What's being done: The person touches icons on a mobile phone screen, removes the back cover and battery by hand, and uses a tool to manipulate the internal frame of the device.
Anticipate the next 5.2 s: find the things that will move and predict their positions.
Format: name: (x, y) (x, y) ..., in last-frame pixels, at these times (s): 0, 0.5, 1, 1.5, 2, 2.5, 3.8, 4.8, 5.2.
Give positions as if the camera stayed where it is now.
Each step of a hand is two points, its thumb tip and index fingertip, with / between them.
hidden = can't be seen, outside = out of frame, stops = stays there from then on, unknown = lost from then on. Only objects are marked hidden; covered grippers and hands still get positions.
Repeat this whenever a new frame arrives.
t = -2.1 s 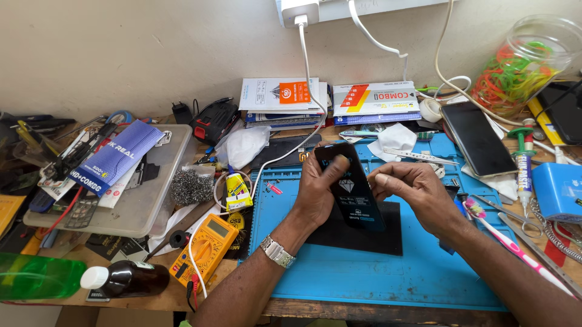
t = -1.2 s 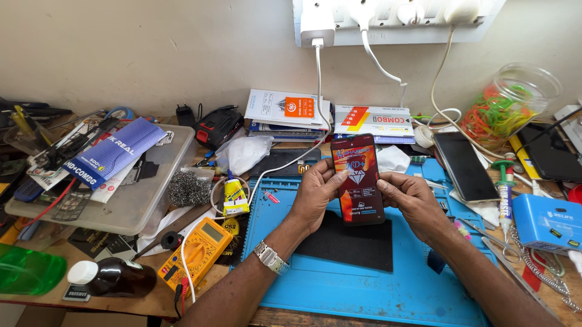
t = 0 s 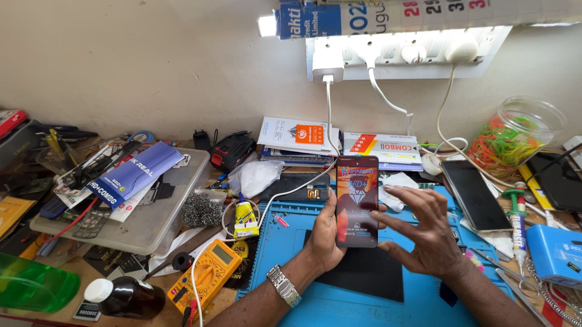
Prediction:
left hand: (328, 188)/(370, 190) (334, 194)/(374, 201) (329, 189)/(365, 191) (327, 189)/(360, 191) (330, 191)/(359, 193) (325, 189)/(356, 188) (325, 184)/(361, 185) (329, 189)/(364, 185) (330, 189)/(365, 187)
right hand: (377, 247)/(374, 214) (385, 216)/(391, 177) (381, 230)/(374, 203) (357, 251)/(349, 221) (354, 257)/(346, 224) (358, 259)/(350, 230) (381, 230)/(376, 203) (389, 211)/(391, 182) (387, 213)/(385, 188)

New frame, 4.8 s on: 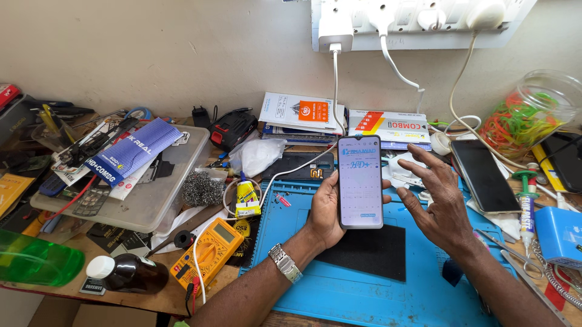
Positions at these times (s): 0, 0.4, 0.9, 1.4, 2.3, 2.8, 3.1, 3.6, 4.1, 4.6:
left hand: (336, 170)/(373, 166) (337, 170)/(374, 169) (328, 168)/(364, 166) (328, 166)/(367, 166) (327, 166)/(364, 163) (329, 165)/(367, 163) (331, 169)/(362, 166) (330, 168)/(368, 166) (328, 168)/(364, 165) (328, 169)/(358, 163)
right hand: (398, 194)/(402, 164) (396, 195)/(395, 170) (385, 235)/(377, 220) (383, 233)/(371, 209) (379, 235)/(363, 209) (386, 220)/(375, 198) (372, 239)/(358, 213) (364, 248)/(351, 224) stops

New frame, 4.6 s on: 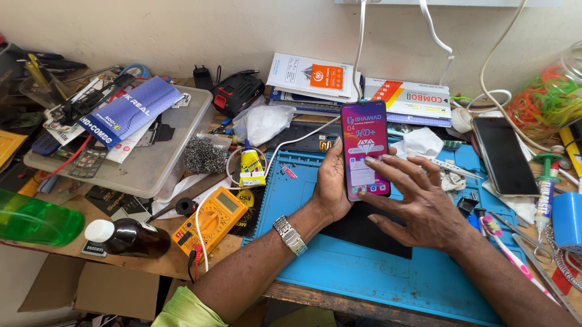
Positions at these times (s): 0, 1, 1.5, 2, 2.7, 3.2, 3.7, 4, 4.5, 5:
black smartphone with printed screen film: (366, 151) (369, 155) (376, 162) (379, 165) (387, 174) (393, 180) (383, 167) (368, 152) (371, 152) (365, 149)
left hand: (337, 141)/(370, 135) (339, 142)/(379, 141) (345, 146)/(377, 146) (353, 149)/(386, 151) (362, 154)/(397, 159) (370, 161)/(402, 172) (349, 146)/(387, 149) (331, 134)/(380, 138) (335, 134)/(380, 137) (329, 133)/(377, 136)
right hand: (373, 222)/(361, 199) (385, 195)/(379, 164) (377, 196)/(373, 167) (390, 185)/(387, 159) (396, 181)/(394, 154) (393, 175)/(399, 139) (373, 207)/(367, 179) (363, 227)/(356, 197) (369, 224)/(362, 192) (379, 225)/(372, 200)

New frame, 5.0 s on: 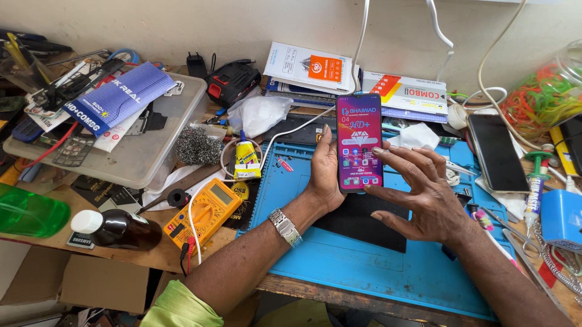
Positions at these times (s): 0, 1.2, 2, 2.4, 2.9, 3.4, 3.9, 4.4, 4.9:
black smartphone with printed screen film: (360, 143) (364, 145) (364, 146) (365, 147) (371, 154) (369, 151) (362, 145) stops
left hand: (324, 126)/(373, 130) (327, 126)/(379, 134) (328, 126)/(380, 131) (329, 127)/(379, 132) (338, 130)/(389, 139) (335, 131)/(383, 139) (325, 129)/(373, 134) (326, 127)/(378, 131) (324, 127)/(370, 130)
right hand: (372, 219)/(366, 193) (377, 205)/(376, 184) (382, 198)/(384, 172) (374, 208)/(374, 175) (385, 184)/(400, 137) (373, 212)/(375, 182) (364, 227)/(360, 190) (356, 231)/(349, 191) (366, 222)/(362, 188)

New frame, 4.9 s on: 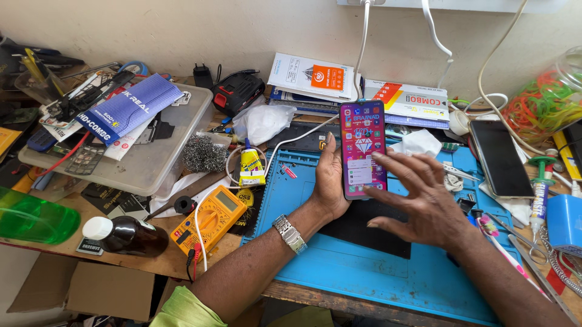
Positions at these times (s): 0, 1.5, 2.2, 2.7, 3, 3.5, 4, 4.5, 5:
black smartphone with printed screen film: (364, 150) (376, 159) (383, 171) (387, 173) (388, 175) (367, 150) stops
left hand: (327, 135)/(372, 137) (347, 147)/(379, 144) (355, 156)/(384, 154) (359, 157)/(387, 154) (364, 156)/(394, 164) (336, 136)/(377, 139) (334, 135)/(377, 135) (331, 134)/(375, 135) (329, 135)/(377, 135)
right hand: (370, 228)/(365, 194) (360, 213)/(363, 165) (371, 192)/(383, 146) (375, 186)/(385, 141) (372, 190)/(383, 143) (355, 226)/(352, 188) (357, 231)/(356, 196) (377, 235)/(375, 199) (368, 237)/(363, 194)

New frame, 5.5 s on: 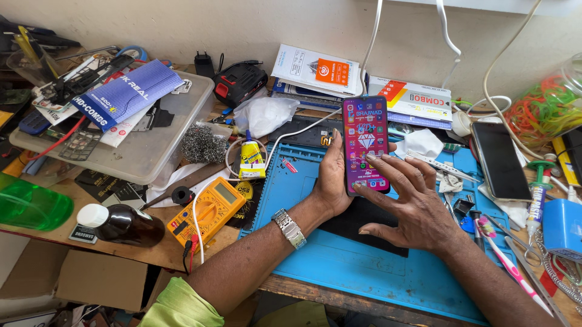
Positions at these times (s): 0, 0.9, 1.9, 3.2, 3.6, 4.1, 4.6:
black smartphone with printed screen film: (366, 145) (368, 151) (368, 151) (364, 147) (377, 159) (388, 172) (383, 168)
left hand: (332, 131)/(378, 132) (345, 135)/(379, 131) (341, 135)/(381, 131) (338, 132)/(378, 132) (354, 142)/(394, 148) (365, 152)/(400, 159) (360, 147)/(399, 157)
right hand: (360, 236)/(356, 193) (379, 206)/(388, 160) (372, 203)/(380, 161) (380, 212)/(384, 174) (380, 190)/(403, 138) (385, 185)/(413, 135) (405, 175)/(434, 132)

